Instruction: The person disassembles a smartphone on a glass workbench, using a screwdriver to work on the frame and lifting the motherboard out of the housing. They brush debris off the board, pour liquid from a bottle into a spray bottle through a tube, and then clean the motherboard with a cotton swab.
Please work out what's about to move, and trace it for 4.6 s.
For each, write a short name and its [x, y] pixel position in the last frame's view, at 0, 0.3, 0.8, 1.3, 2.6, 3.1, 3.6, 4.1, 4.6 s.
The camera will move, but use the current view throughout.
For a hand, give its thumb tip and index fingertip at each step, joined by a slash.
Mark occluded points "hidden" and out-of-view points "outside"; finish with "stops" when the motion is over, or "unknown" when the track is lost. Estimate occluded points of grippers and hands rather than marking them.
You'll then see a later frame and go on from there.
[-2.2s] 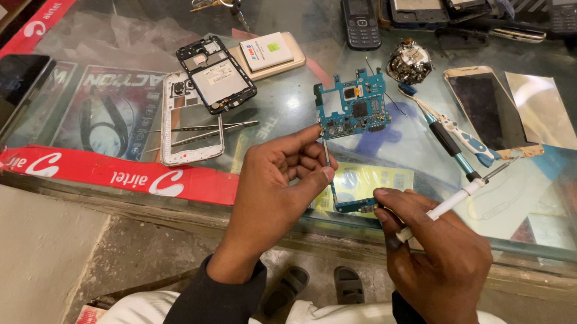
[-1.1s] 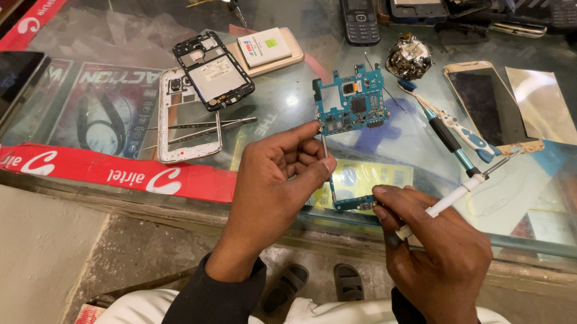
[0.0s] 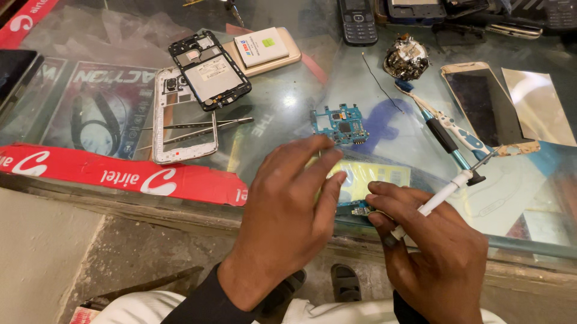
blue phone motherboard: [340, 126] [331, 126] [317, 126] [317, 126] [317, 126] [301, 128] [316, 138] [324, 137] [336, 146]
white precision screwdriver: [446, 192] [438, 195] [414, 175] [390, 141] stops
white and blue toothbrush: [445, 121] [445, 121] [445, 121] [445, 121] [507, 121] [396, 158] [378, 180] [387, 174] [381, 177]
left hand: [339, 173]/[337, 148] [337, 207]/[320, 162] [339, 212]/[303, 167] [327, 210]/[299, 164] [328, 208]/[303, 161] [347, 230]/[299, 153] [339, 235]/[306, 166] [331, 234]/[306, 165] [338, 226]/[306, 166]
right hand: [382, 218]/[374, 195] [421, 228]/[422, 190] [393, 202]/[400, 169] [450, 150]/[460, 128] [498, 171]/[504, 140] [400, 173]/[401, 148] [390, 194]/[382, 163] [388, 184]/[391, 166] [379, 191]/[384, 175]

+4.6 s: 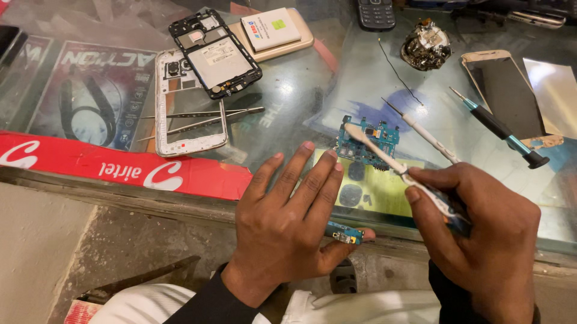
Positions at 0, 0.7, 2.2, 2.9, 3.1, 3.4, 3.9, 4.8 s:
white and blue toothbrush: [405, 175] [402, 176] [409, 185] [437, 193] [441, 185] [416, 200] [414, 197] [406, 200]
left hand: [369, 229]/[335, 165] [353, 213]/[331, 174] [363, 220]/[330, 186] stops
right hand: [412, 192]/[419, 176] [411, 194]/[417, 180] [425, 204]/[429, 191] [454, 200]/[461, 190] [453, 203]/[461, 191] [438, 210]/[446, 200] [440, 216]/[444, 201] [417, 210]/[424, 198]

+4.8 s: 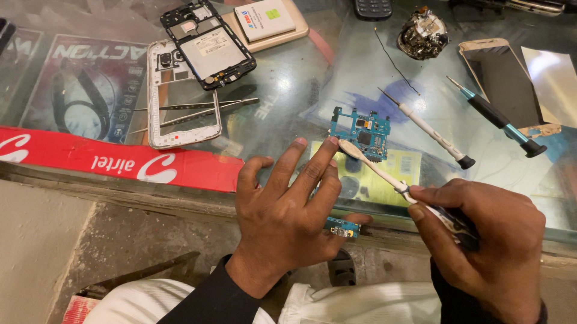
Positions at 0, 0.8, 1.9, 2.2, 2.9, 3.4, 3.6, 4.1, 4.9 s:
white and blue toothbrush: [402, 188] [421, 183] [401, 187] [409, 174] [419, 177] [420, 182] [406, 190] [419, 170] [403, 189]
right hand: [413, 199]/[420, 186] [432, 204]/[438, 194] [420, 199]/[426, 188] [413, 193]/[422, 179] [424, 186]/[432, 168] [428, 185]/[432, 164] [430, 197]/[434, 177] [427, 183]/[433, 164] [425, 195]/[428, 174]

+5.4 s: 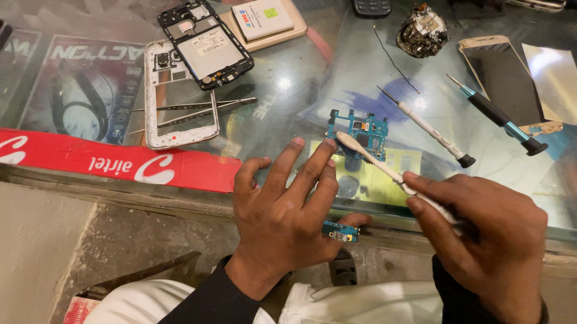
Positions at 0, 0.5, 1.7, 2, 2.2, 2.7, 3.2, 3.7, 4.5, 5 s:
white and blue toothbrush: [401, 181] [418, 166] [420, 177] [420, 176] [422, 174] [399, 183] [426, 161] [412, 177] [418, 168] [403, 187]
right hand: [421, 183]/[423, 162] [421, 187]/[424, 164] [436, 186]/[440, 167] [432, 192]/[437, 172] [433, 188]/[437, 168] [418, 192]/[421, 168] [432, 184]/[434, 164] [426, 189]/[428, 167] stops

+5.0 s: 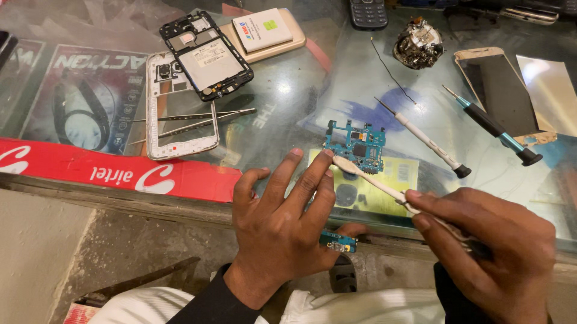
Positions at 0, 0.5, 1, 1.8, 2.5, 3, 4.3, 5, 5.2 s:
blue phone motherboard: [354, 148] [354, 148] [354, 148] [354, 147] [349, 144] [354, 141] [345, 125] stops
white and blue toothbrush: [401, 198] [432, 188] [419, 204] [403, 203] [402, 181] [393, 184] [416, 166] [491, 203] [491, 203]
left hand: [363, 220]/[325, 183] [363, 220]/[323, 183] [364, 220]/[324, 183] [362, 221]/[325, 180] [379, 262]/[334, 157] [344, 249]/[317, 152] [341, 227]/[322, 166] [328, 235]/[312, 163] [328, 236]/[313, 161]
right hand: [427, 200]/[429, 180] [445, 204]/[449, 184] [441, 204]/[442, 181] [429, 206]/[434, 186] [414, 197]/[416, 178] [415, 201]/[409, 173] [428, 196]/[448, 173] outside outside

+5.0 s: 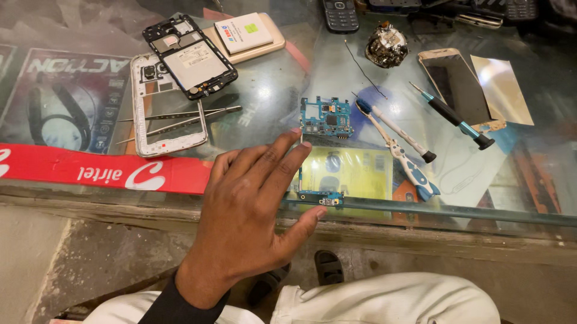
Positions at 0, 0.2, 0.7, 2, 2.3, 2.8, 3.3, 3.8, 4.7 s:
clear plastic bottle: hidden hidden [404, 184] [378, 219] [379, 229] [382, 235] [352, 247] [338, 265] [340, 251]
white spray cap with tube: hidden hidden [415, 58] [393, 115] [383, 131] [387, 144] [338, 166] [267, 92] [61, 73]
left hand: [319, 211]/[301, 147] [318, 211]/[302, 145] [275, 154]/[273, 114] [402, 129]/[406, 69] [426, 180]/[396, 88] [468, 182]/[457, 91] [391, 188]/[380, 130] [261, 113]/[261, 42] [15, 71]/[22, 37]
right hand: [549, 246]/outside [539, 249]/outside [373, 240]/[413, 130] [354, 266]/[385, 174] [347, 274]/[395, 174] [354, 278]/[396, 190] [327, 293]/[380, 200] [311, 300]/[362, 216] [311, 292]/[353, 216]

